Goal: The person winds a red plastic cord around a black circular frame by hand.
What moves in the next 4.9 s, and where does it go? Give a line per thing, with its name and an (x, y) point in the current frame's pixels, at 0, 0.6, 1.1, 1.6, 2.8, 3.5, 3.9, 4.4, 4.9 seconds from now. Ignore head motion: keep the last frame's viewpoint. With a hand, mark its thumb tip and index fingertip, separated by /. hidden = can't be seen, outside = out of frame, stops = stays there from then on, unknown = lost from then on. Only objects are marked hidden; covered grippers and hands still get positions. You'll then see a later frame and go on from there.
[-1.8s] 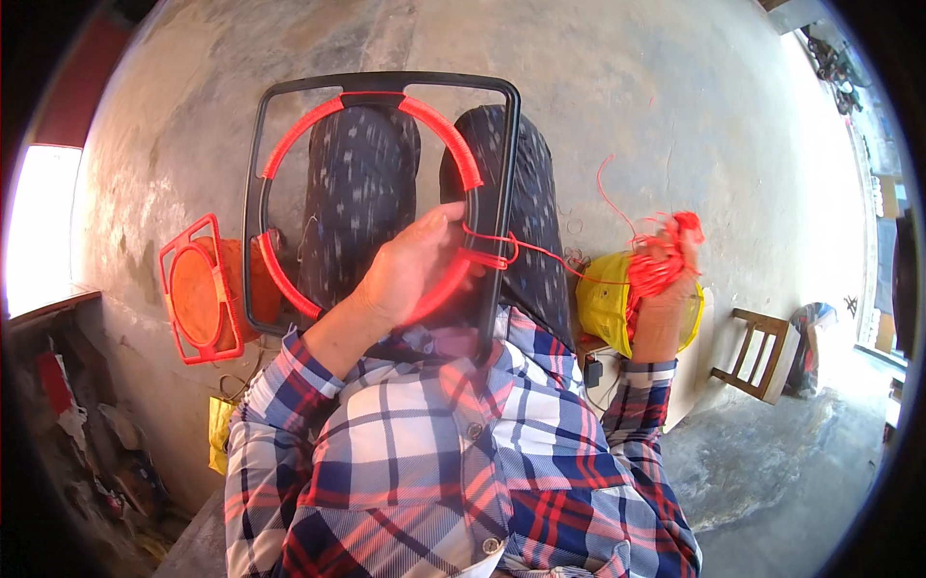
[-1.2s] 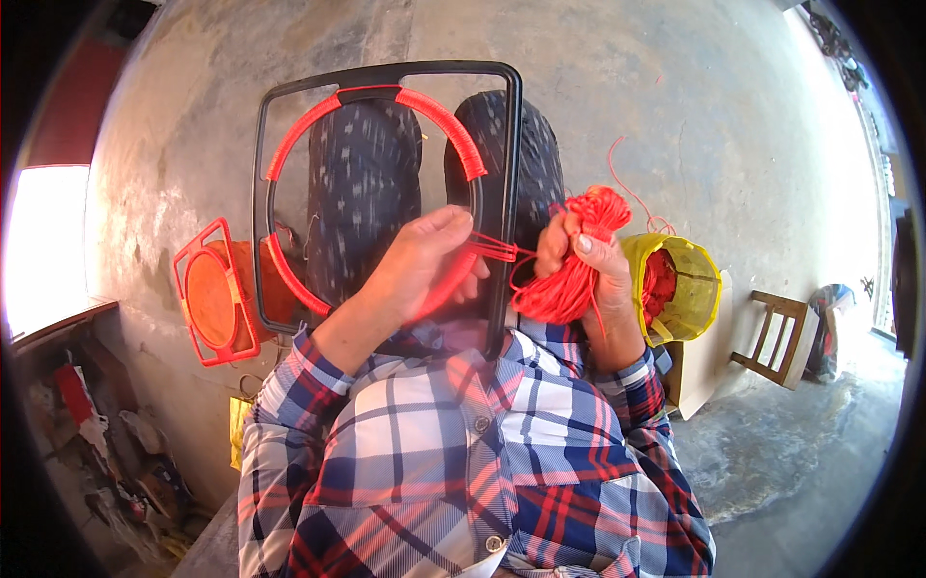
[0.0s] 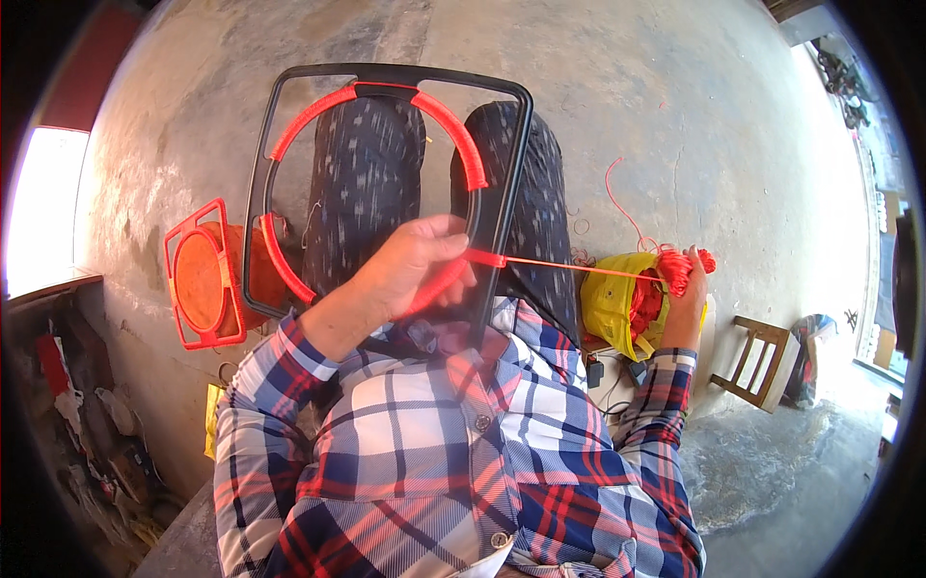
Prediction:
bundle of red plastic cord: (680, 267) (477, 199) (452, 187) (669, 272) (541, 282) (541, 284) (539, 286) (539, 283) (567, 289)
left hand: (461, 233)/(474, 239) (427, 229)/(444, 191) (459, 225)/(477, 205) (460, 225)/(470, 234) (449, 247)/(470, 232) (444, 254)/(473, 252) (447, 254)/(468, 253) (448, 245)/(470, 231) (448, 244)/(466, 234)
right hand: (684, 241)/(678, 239) (491, 212)/(504, 172) (511, 257)/(517, 231) (695, 234)/(677, 222) (516, 256)/(535, 223) (514, 258)/(532, 228) (513, 258)/(531, 230) (512, 256)/(530, 228) (549, 270)/(558, 237)

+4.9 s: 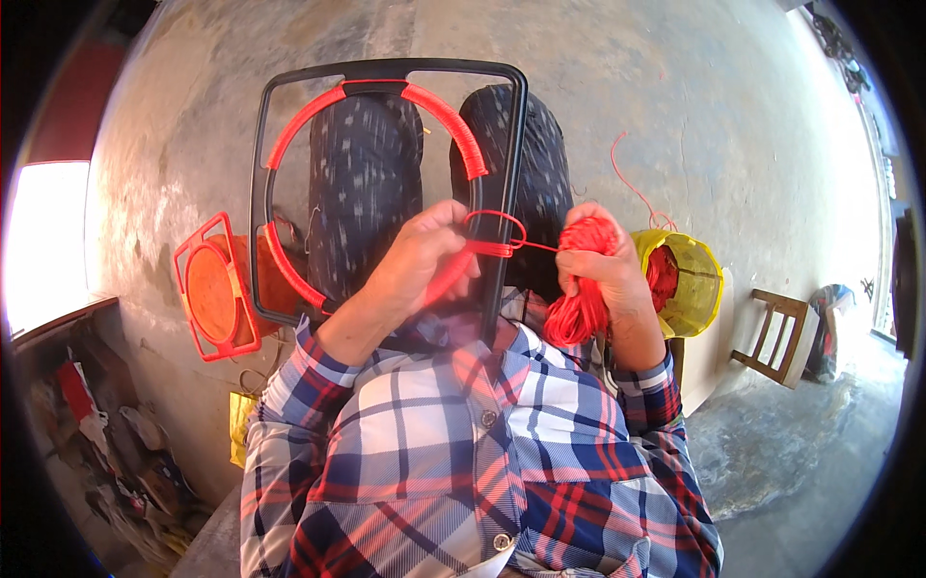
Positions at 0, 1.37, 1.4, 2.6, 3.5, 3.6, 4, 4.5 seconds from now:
bundle of red plastic cord: (582, 277) (630, 278) (602, 289) (583, 192) (608, 256) (615, 265) (614, 276) (492, 196)
left hand: (458, 238)/(475, 227) (437, 183)/(478, 217) (432, 183)/(477, 215) (434, 223)/(434, 189) (459, 220)/(487, 215) (461, 223)/(487, 217) (461, 232)/(470, 232) (449, 214)/(453, 177)
right hand: (563, 259)/(570, 224) (675, 287)/(670, 243) (626, 296)/(618, 250) (578, 197)/(577, 178) (586, 242)/(588, 237) (595, 246)/(597, 246) (594, 256)/(594, 254) (521, 212)/(512, 173)

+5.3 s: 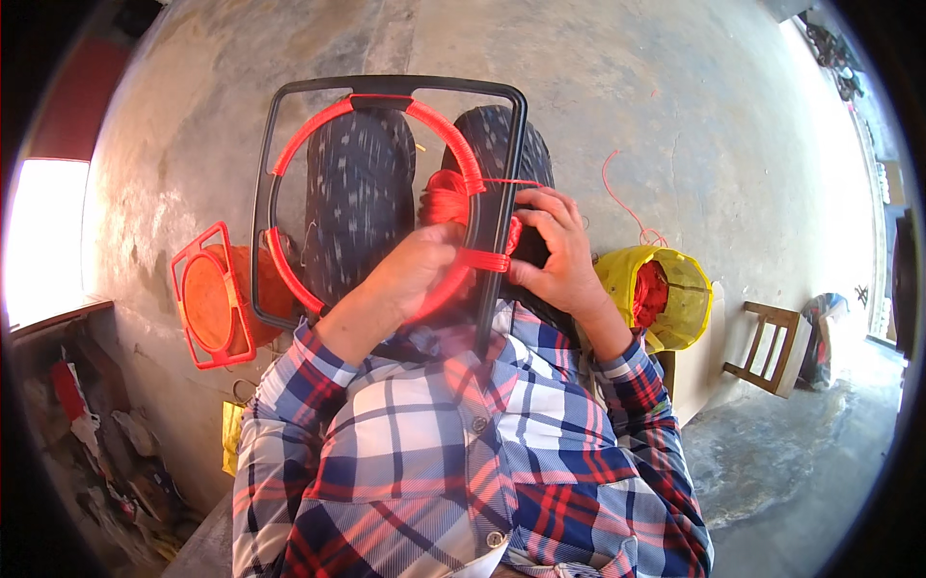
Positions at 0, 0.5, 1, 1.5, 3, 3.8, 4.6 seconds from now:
black plastic frame with red-wrapped ring: (380, 212) (380, 211) (381, 212) (368, 214) (380, 208) (370, 211) (349, 223)
bundle of red plastic cord: (460, 207) (642, 271) (556, 268) (695, 255) (510, 212) (554, 291) (585, 283)
left hand: (469, 253)/(487, 239) (463, 248)/(480, 233) (470, 250)/(474, 242) (450, 229)/(464, 238) (414, 229)/(431, 196) (442, 244)/(481, 226) (428, 248)/(427, 250)
right hand: (512, 256)/(518, 222) (708, 267)/(675, 230) (534, 253)/(547, 228) (698, 230)/(698, 236) (508, 238)/(520, 189) (545, 273)/(539, 247) (578, 255)/(582, 255)

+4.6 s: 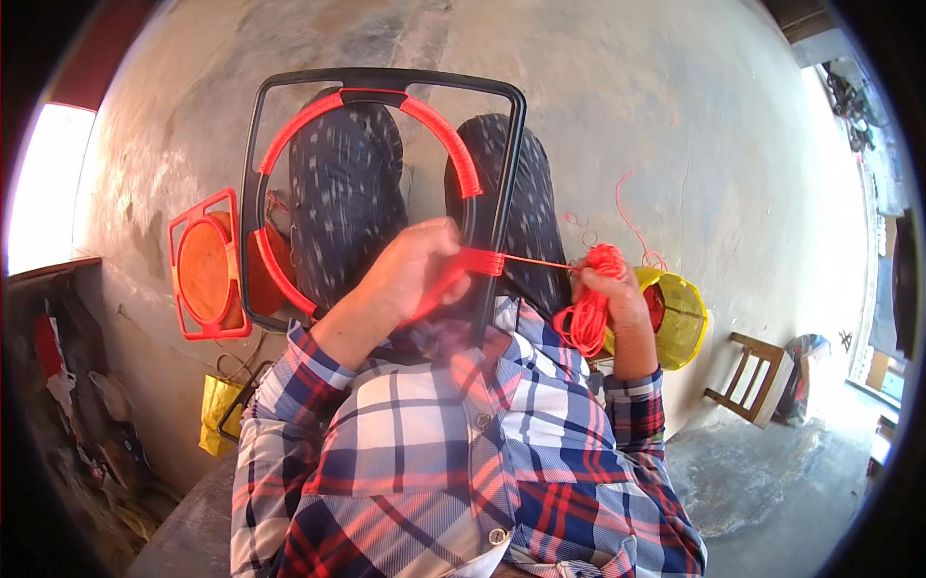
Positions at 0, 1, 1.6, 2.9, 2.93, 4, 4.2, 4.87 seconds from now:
black plastic frame with red-wrapped ring: (372, 207) (389, 201) (387, 203) (386, 202) (384, 202) (396, 201) stops
bundle of red plastic cord: (592, 296) (448, 186) (717, 295) (726, 294) (713, 286) (531, 256) (574, 297) (563, 295)
left hand: (450, 242)/(447, 244) (459, 250)/(474, 212) (473, 234)/(485, 237) (460, 209)/(481, 220) (459, 208)/(482, 219) (434, 211)/(451, 217) (454, 212)/(472, 217) (480, 246)/(507, 233)
right hand: (588, 268)/(591, 268) (524, 251)/(538, 223) (743, 293)/(734, 265) (741, 284)/(731, 263) (733, 283)/(722, 254) (556, 256)/(566, 235) (583, 277)/(587, 272) (547, 285)/(539, 264)

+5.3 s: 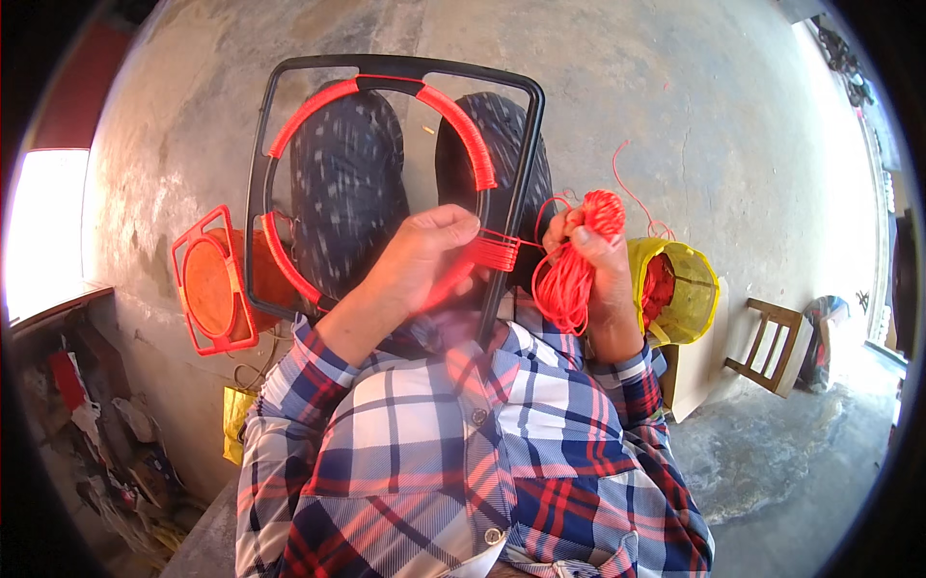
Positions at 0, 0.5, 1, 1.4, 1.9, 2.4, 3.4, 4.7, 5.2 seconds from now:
bundle of red plastic cord: (576, 263) (536, 280) (609, 209) (466, 170) (525, 200) (564, 213) (589, 282) (455, 214) (620, 247)
left hand: (470, 222)/(479, 230) (464, 230)/(462, 238) (455, 215)/(474, 213) (443, 229)/(451, 194) (453, 234)/(475, 209) (460, 225)/(480, 220) (475, 238)/(468, 232) (424, 221)/(424, 187) (443, 204)/(459, 190)
right hand: (575, 239)/(573, 231) (526, 271)/(528, 247) (604, 191)/(609, 165) (521, 221)/(529, 197) (564, 218)/(559, 196) (585, 227)/(570, 191) (584, 260)/(587, 243) (470, 224)/(461, 177) (646, 239)/(634, 215)

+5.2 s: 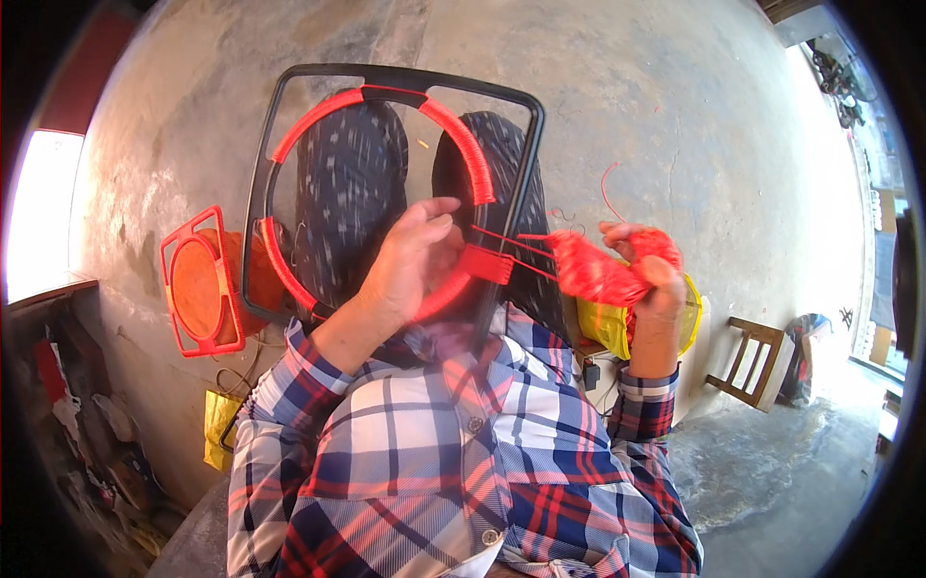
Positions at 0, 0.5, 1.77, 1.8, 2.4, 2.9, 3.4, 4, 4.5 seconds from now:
bundle of red plastic cord: (611, 267) (667, 265) (641, 261) (636, 250) (421, 196) (567, 226) (585, 283) (662, 277) (560, 318)
left hand: (446, 217)/(460, 206) (473, 231)/(501, 224) (455, 242)/(483, 232) (458, 236)/(485, 228) (448, 251)/(462, 211) (456, 250)/(478, 232) (467, 246)/(484, 228) (457, 232)/(469, 235) (427, 195)/(470, 217)
right hand: (636, 260)/(625, 237) (702, 237)/(682, 225) (662, 248)/(658, 239) (655, 235)/(651, 223) (509, 255)/(522, 228) (626, 241)/(604, 213) (588, 264)/(583, 237) (681, 246)/(678, 237) (571, 322)/(571, 291)

